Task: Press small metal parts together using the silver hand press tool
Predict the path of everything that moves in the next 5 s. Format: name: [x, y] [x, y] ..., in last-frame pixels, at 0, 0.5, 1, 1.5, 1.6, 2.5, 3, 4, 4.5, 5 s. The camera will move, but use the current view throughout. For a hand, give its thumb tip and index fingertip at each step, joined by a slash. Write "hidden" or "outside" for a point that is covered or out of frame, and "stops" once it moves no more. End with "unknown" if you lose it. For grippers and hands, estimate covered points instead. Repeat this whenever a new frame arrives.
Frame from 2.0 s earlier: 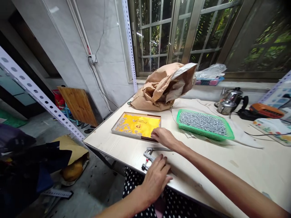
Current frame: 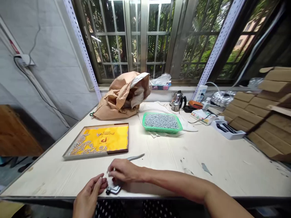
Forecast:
silver hand press pliers: [118, 180] [122, 176] [123, 176] [124, 176] [124, 177] [125, 174] [125, 175] [135, 170] [125, 174] [125, 177]
left hand: [105, 177]/[104, 176] [108, 175]/[107, 174] [114, 177]/[113, 179] [115, 183]/[114, 187] [115, 184]/[114, 188] [120, 186]/[114, 190] [118, 185]/[112, 194] [139, 170]/[135, 172] [153, 195]/[152, 178] [153, 198]/[149, 183]
right hand: [109, 176]/[108, 175] [154, 130]/[152, 126] [135, 177]/[135, 179] [139, 174]/[139, 178] [139, 174]/[138, 178] [136, 183]/[134, 155] [137, 178]/[138, 166] [139, 171]/[141, 172] [142, 153]/[143, 154] [111, 183]/[112, 182]

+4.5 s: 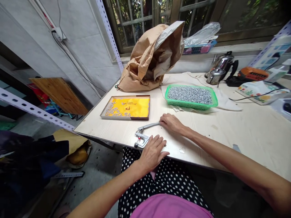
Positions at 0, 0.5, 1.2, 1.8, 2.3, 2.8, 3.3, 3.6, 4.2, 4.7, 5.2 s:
silver hand press pliers: [145, 136] [145, 138] [146, 138] [146, 134] [144, 135] [144, 136] [144, 136] [145, 137] [155, 134] [155, 132] [146, 135]
left hand: [168, 154]/[169, 143] [168, 156]/[165, 146] [125, 112]/[126, 116] [134, 116]/[133, 118] [140, 137]/[137, 140] [141, 141]/[137, 142] [140, 141]/[135, 144] [139, 137]/[137, 140] [156, 138]/[155, 132] [157, 138]/[156, 129] [173, 159]/[171, 145]
right hand: [161, 123]/[162, 124] [133, 138]/[134, 139] [182, 79]/[181, 79] [152, 138]/[154, 138] [150, 138]/[151, 139] [151, 139]/[151, 139] [156, 143]/[152, 123] [157, 138]/[155, 134] [161, 137]/[161, 133] [159, 132]/[160, 127] [159, 123]/[158, 122]

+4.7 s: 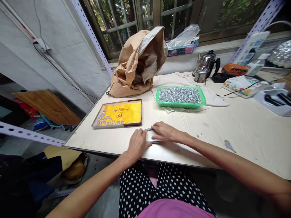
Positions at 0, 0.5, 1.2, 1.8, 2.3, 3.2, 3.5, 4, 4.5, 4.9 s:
silver hand press pliers: [148, 137] [140, 142] [139, 139] [140, 142] [141, 142] [141, 144] [141, 143] [141, 143] [142, 143] [152, 141]
left hand: [151, 143]/[149, 134] [168, 164]/[165, 150] [149, 148]/[152, 144] [121, 122]/[122, 124] [130, 138]/[129, 140] [137, 150]/[133, 153] [138, 150]/[133, 152] [138, 150]/[134, 152] [141, 146]/[139, 142] [152, 149]/[153, 135]
right hand: [153, 138]/[153, 132] [151, 128]/[151, 126] [135, 112]/[133, 113] [155, 130]/[153, 132] [148, 146]/[149, 146] [149, 147]/[149, 148] [149, 149]/[149, 128] [153, 151]/[148, 130] [153, 147]/[147, 134] [158, 151]/[156, 137]

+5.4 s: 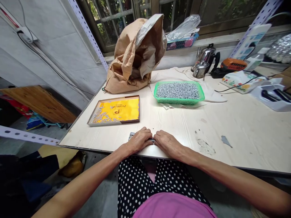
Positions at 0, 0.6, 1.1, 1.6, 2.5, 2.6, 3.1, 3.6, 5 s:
silver hand press pliers: [149, 140] [139, 140] [138, 143] [138, 143] [139, 140] [138, 141] [138, 141] [139, 142] [148, 139]
left hand: [155, 142]/[150, 143] [158, 159]/[159, 150] [160, 163]/[158, 150] [116, 120]/[119, 120] [128, 140]/[127, 141] [130, 142]/[128, 144] [133, 146]/[129, 149] [133, 147]/[130, 149] [152, 147]/[153, 133]
right hand: [154, 141]/[156, 144] [156, 127]/[157, 128] [126, 150]/[128, 150] [162, 80]/[162, 75] [145, 145]/[146, 146] [145, 145]/[146, 145] [145, 145]/[146, 145] [145, 150]/[144, 137] [154, 146]/[154, 138]

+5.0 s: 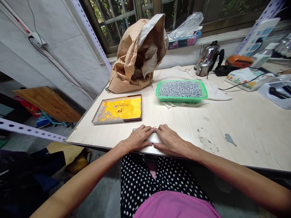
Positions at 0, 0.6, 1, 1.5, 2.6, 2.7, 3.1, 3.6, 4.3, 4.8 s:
silver hand press pliers: [150, 137] [149, 134] [140, 136] [140, 138] [143, 140] [143, 140] [139, 135] [140, 135] [142, 137] [142, 138]
left hand: [154, 144]/[155, 130] [155, 133]/[151, 135] [159, 148]/[159, 138] [160, 152]/[159, 142] [114, 106]/[115, 107] [114, 106]/[115, 107] [124, 119]/[124, 120] [134, 140]/[134, 141] [136, 143]/[133, 147] unknown
right hand: [156, 143]/[156, 135] [153, 134]/[156, 135] [156, 125]/[156, 125] [132, 144]/[134, 143] unknown

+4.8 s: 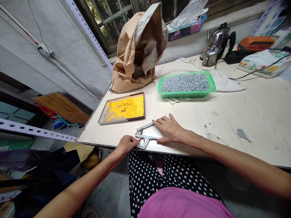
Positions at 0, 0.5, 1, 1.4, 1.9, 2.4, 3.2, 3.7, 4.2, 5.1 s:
silver hand press pliers: [145, 136] [146, 136] [157, 134] [156, 134] [145, 137] [144, 138] [141, 137] [144, 137] stops
right hand: [157, 141]/[153, 122] [158, 140]/[158, 132] [164, 142]/[162, 133] [161, 134]/[162, 136] [160, 123]/[161, 124] [135, 144]/[137, 145] [158, 110]/[156, 108] [154, 140]/[154, 141] [154, 140]/[154, 142] [154, 144]/[152, 124]

